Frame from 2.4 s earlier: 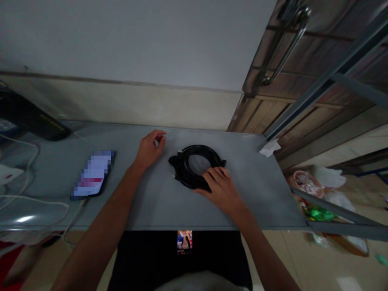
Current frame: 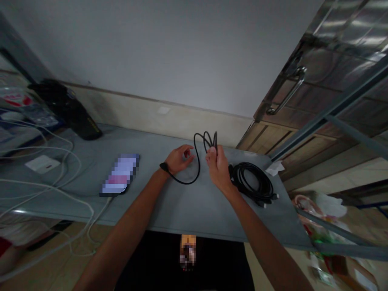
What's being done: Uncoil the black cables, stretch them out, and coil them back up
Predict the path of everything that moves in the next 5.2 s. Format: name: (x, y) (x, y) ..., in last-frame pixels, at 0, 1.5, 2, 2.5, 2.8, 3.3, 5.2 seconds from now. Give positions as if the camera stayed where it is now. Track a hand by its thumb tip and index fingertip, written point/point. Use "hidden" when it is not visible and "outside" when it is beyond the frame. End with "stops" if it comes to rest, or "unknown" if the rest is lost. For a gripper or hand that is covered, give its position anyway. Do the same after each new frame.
black cable: (200, 154) (199, 152) (201, 147) (209, 145) (205, 145) (190, 154) (243, 150)
left hand: (194, 157)/(194, 151) (183, 141)/(189, 142) (164, 140)/(168, 136) (160, 139)/(163, 136) (162, 138)/(168, 136) (182, 141)/(193, 139) (177, 144)/(177, 142)
right hand: (211, 149)/(208, 154) (208, 157)/(204, 157) (255, 149)/(247, 155) (265, 152)/(257, 151) (255, 153)/(248, 150) (190, 171)/(187, 170) outside

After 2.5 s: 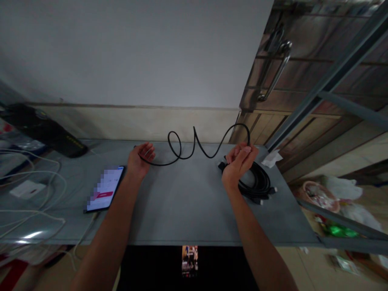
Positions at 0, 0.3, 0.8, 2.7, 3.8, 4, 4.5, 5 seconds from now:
black cable: (194, 145) (190, 146) (176, 158) (223, 148) (175, 175) (174, 177) (173, 176) (162, 173)
left hand: (144, 146)/(145, 143) (146, 146)/(150, 142) (165, 146)/(177, 142) (161, 150)/(161, 147) (169, 197)/(177, 187) (172, 197)/(175, 191) (171, 194)/(172, 191) (167, 191)/(168, 185)
right hand: (248, 147)/(241, 146) (237, 149)/(230, 147) (175, 177)/(173, 176) unknown

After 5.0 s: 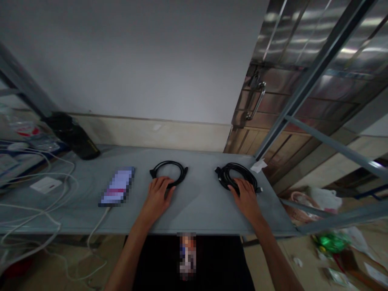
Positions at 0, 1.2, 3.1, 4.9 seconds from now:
black cable: (239, 177) (273, 149) (225, 192) (172, 167)
left hand: (173, 187)/(174, 182) (170, 185)/(172, 182) (113, 200)/(122, 193) unknown
right hand: (230, 187)/(231, 180) (293, 145)/(281, 150) (351, 191)/(347, 199) (175, 190)/(175, 187)

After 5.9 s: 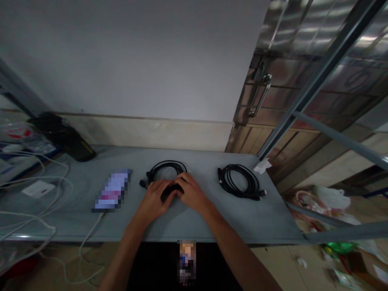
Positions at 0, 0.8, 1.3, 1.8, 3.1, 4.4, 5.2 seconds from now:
black cable: (239, 180) (239, 179) (240, 178) hidden (218, 204) (213, 192) (177, 226)
left hand: (174, 191)/(175, 184) (175, 190)/(174, 184) (171, 186)/(171, 182) (170, 187)/(170, 181) (165, 206)/(167, 199) (85, 194)/(106, 190) (162, 202)/(172, 189)
right hand: (176, 189)/(172, 185) (231, 194)/(232, 187) (236, 191)/(239, 190) unknown

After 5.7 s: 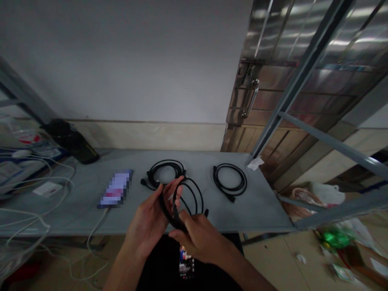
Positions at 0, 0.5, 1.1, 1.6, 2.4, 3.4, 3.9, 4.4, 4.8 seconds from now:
black cable: (182, 204) (172, 181) (165, 176) (166, 175) stops
left hand: (166, 187)/(174, 177) (166, 175)/(160, 166) (156, 173)/(150, 166) (155, 173)/(152, 166) (168, 186)/(171, 181) (168, 190)/(170, 184) (168, 187)/(171, 183) (163, 183)/(164, 178) (163, 183)/(164, 179)
right hand: (166, 237)/(173, 219) (165, 202)/(171, 196) (163, 195)/(167, 185) (163, 195)/(167, 185) (166, 191)/(170, 184) (171, 188)/(169, 185) (179, 182)/(180, 172) (220, 190)/(225, 189) (220, 190)/(224, 193)

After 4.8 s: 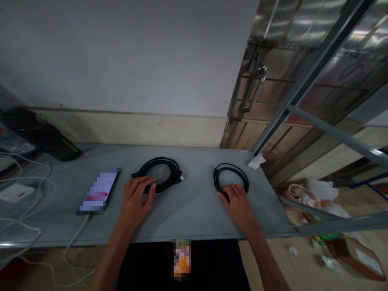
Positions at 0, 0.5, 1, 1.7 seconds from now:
black cable: (231, 179) (220, 194) (213, 208) (221, 204)
left hand: (154, 187)/(155, 182) (192, 216)/(197, 205) (187, 208)/(196, 213) unknown
right hand: (219, 193)/(222, 194) (218, 208)/(216, 208) (238, 216)/(225, 217) (359, 246)/(341, 248)

